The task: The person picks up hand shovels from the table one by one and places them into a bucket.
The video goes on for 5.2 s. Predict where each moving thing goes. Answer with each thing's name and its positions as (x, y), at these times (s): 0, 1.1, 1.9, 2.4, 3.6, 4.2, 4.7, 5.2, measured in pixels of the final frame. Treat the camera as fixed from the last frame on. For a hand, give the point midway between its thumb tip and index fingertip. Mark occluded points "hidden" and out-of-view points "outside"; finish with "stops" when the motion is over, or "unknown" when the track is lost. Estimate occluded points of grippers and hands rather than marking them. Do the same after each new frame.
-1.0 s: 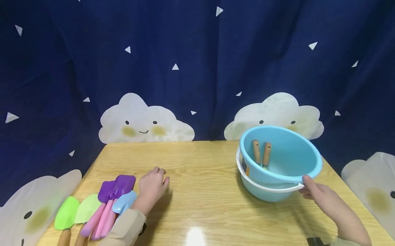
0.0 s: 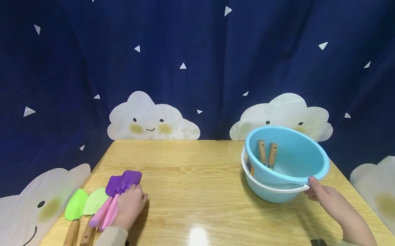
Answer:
light blue hand shovel: hidden (129, 205) (134, 208) (142, 192) (172, 155) (182, 144) (190, 141) (202, 138)
left hand: (144, 194) (133, 210) (134, 217) (140, 201) (170, 164) (179, 153) (188, 149) (199, 146)

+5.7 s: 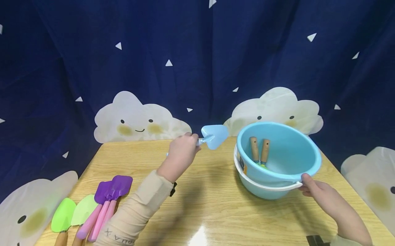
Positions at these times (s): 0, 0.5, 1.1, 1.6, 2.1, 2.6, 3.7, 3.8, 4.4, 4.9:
light blue hand shovel: (201, 141) (210, 141) (222, 140) (237, 145) (245, 149) (259, 149) (247, 148) (248, 148) (250, 151) (252, 154)
left hand: (199, 147) (207, 146) (219, 144) (232, 148) (238, 149) (254, 154) (271, 160) (271, 161) (266, 156) (250, 151)

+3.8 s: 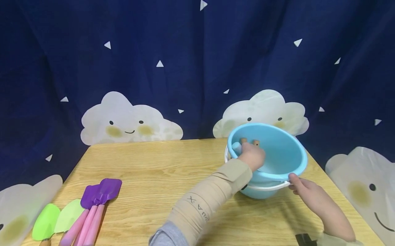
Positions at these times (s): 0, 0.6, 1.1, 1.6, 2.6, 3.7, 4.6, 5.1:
left hand: (261, 161) (256, 156) (241, 151) (218, 152) (179, 167) (142, 183) (117, 201) (106, 211)

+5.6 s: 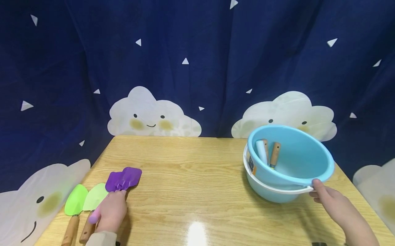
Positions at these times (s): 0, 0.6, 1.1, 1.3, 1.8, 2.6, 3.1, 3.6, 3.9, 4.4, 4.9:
purple shovel with pink handle: (123, 190) (126, 189) (135, 184) (138, 178) (148, 169) (163, 158) (171, 153) (180, 147) (190, 143) (202, 139) (216, 138)
left hand: (126, 198) (130, 197) (134, 194) (136, 187) (143, 179) (158, 168) (166, 162) (174, 157) (182, 152) (194, 148) (206, 146)

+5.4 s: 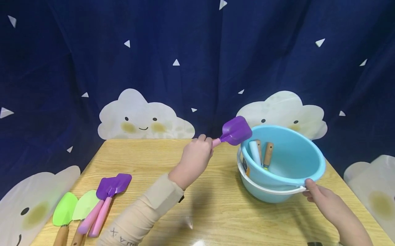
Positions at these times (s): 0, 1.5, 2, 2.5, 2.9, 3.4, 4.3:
purple shovel with pink handle: (220, 140) (260, 156) (264, 159) (268, 164) (269, 168) (266, 166) (262, 162)
left hand: (211, 147) (252, 160) (261, 160) (268, 157) (272, 159) (270, 155) (227, 152)

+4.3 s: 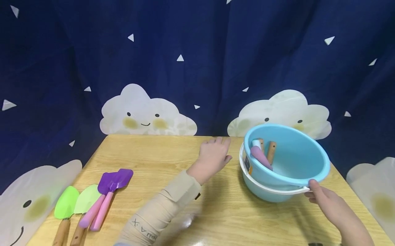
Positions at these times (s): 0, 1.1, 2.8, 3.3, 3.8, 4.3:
purple shovel with pink handle: (110, 192) (110, 192) (112, 192) (116, 190) (120, 184) (135, 173)
left hand: (231, 150) (147, 179) (114, 198) (118, 194) (122, 189) (135, 180)

